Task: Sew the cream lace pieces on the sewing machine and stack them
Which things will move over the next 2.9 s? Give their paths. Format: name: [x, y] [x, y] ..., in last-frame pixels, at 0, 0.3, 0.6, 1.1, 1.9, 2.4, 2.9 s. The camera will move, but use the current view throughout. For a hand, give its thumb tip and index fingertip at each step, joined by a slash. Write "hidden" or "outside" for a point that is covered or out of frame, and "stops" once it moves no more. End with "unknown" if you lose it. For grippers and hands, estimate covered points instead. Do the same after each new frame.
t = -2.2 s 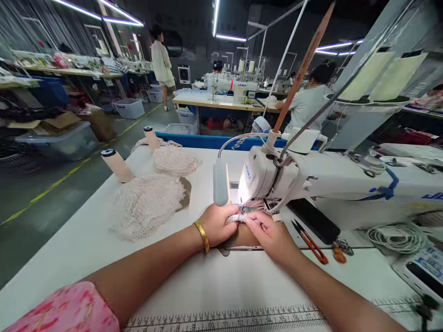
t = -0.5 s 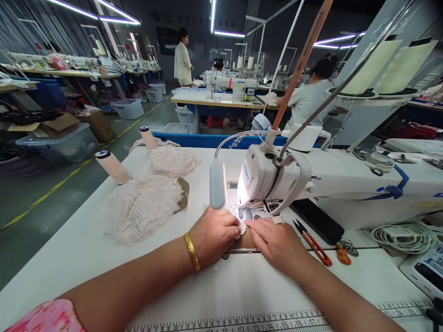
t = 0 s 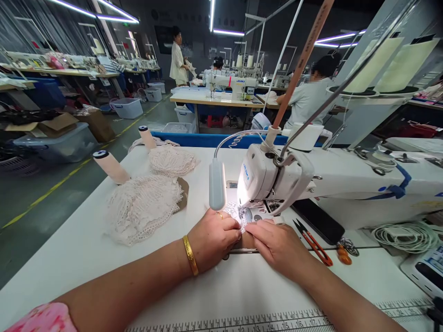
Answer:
cream lace piece: [237, 218] [235, 215] [234, 210] [231, 218] [253, 233] [246, 230] [239, 218]
left hand: [237, 234]/[241, 238] [236, 228]/[239, 235] [235, 224]/[237, 229] [231, 214]/[230, 217] [238, 237]/[243, 238] [238, 235]/[240, 241] [236, 232]/[242, 237]
right hand: [260, 233]/[246, 233] [259, 230]/[246, 230] [257, 228]/[244, 226] [245, 237]/[234, 228] [271, 225]/[257, 226] [262, 234]/[245, 234] [260, 232]/[241, 231]

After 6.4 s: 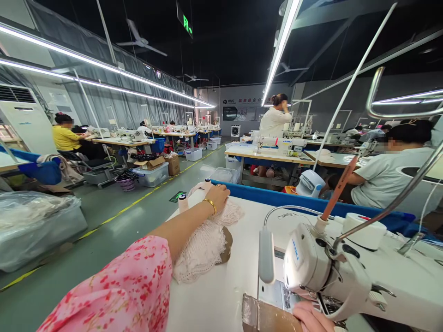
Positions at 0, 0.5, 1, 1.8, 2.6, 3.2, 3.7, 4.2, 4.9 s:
cream lace piece: [200, 249] [200, 249] [200, 249] [197, 255] outside outside outside outside outside
left hand: [229, 200]/[227, 195] [235, 209]/[234, 203] [233, 201]/[231, 190] [197, 273]/[195, 278] [250, 317]/[249, 304] unknown

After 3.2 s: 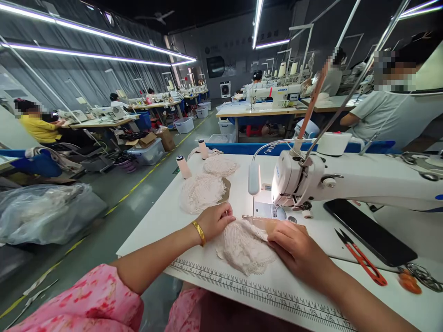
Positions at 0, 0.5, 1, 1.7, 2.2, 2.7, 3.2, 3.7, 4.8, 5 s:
cream lace piece: [245, 245] [251, 241] [273, 254] [274, 247] [275, 249] [275, 247] [275, 246] [275, 244] [276, 241] [276, 240]
right hand: [271, 239]/[272, 246] [274, 239]/[272, 244] [274, 232]/[272, 221] [274, 225]/[279, 228] [277, 227]/[279, 228] [277, 224]/[278, 231] [278, 224]/[279, 230] [279, 224]/[277, 227] [279, 216]/[277, 218] [282, 221]/[273, 220]

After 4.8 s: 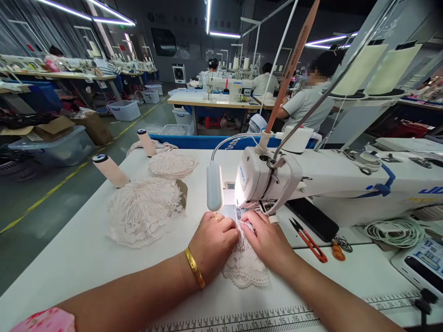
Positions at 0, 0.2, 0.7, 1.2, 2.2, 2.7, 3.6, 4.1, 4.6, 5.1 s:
cream lace piece: [244, 256] [244, 256] [246, 250] [246, 244] [243, 225] [245, 224] [243, 227] [243, 221] [248, 221] [244, 219]
left hand: [236, 232]/[240, 237] [237, 231]/[241, 235] [237, 236]/[241, 229] [237, 236]/[238, 230] [231, 243]/[231, 247] [232, 228]/[235, 228] [244, 247]/[242, 252] [244, 235]/[242, 242] [244, 225]/[242, 230] [242, 222]/[236, 233]
right hand: [244, 223]/[242, 225] [248, 228]/[239, 228] [253, 225]/[241, 224] [255, 224]/[241, 217] [250, 248]/[249, 249] [255, 217]/[250, 224] [248, 240]/[255, 251] [250, 229]/[254, 239] [243, 240]/[243, 225] [254, 225]/[243, 229]

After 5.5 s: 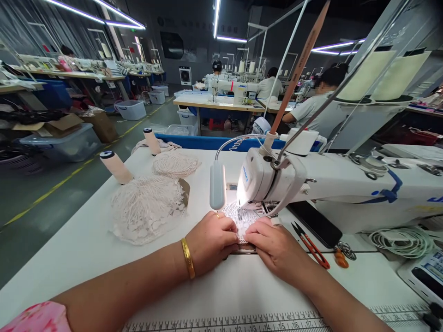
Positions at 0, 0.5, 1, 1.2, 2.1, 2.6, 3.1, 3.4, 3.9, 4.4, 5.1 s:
cream lace piece: [243, 221] [243, 217] [240, 215] [239, 212] [233, 209] [242, 240] [243, 241] [244, 236] [242, 228] [242, 220] [237, 207]
left hand: [238, 242]/[238, 246] [236, 232]/[239, 237] [237, 229]/[238, 235] [235, 225]/[236, 231] [236, 228]/[226, 223] [230, 232]/[233, 235] [239, 240]/[240, 242] [240, 235]/[240, 237] [236, 227]/[238, 230] [234, 239]/[236, 247] [234, 223]/[234, 226]
right hand: [257, 239]/[247, 247] [262, 235]/[245, 233] [264, 232]/[247, 229] [264, 230]/[246, 223] [262, 228]/[245, 220] [264, 232]/[252, 238] [258, 237]/[246, 244] [261, 234]/[245, 237] [263, 232]/[245, 230] [256, 238]/[242, 241] [259, 229]/[242, 217]

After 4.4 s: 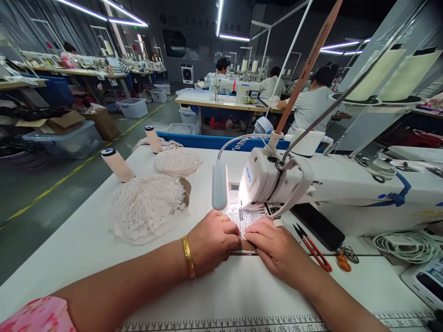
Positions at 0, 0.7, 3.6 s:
cream lace piece: [243, 220] [239, 207] [228, 269]
left hand: [235, 239]/[237, 247] [235, 223]/[235, 226] [244, 242]/[239, 246]
right hand: [258, 239]/[243, 242] [260, 230]/[243, 218] [246, 262]/[245, 232]

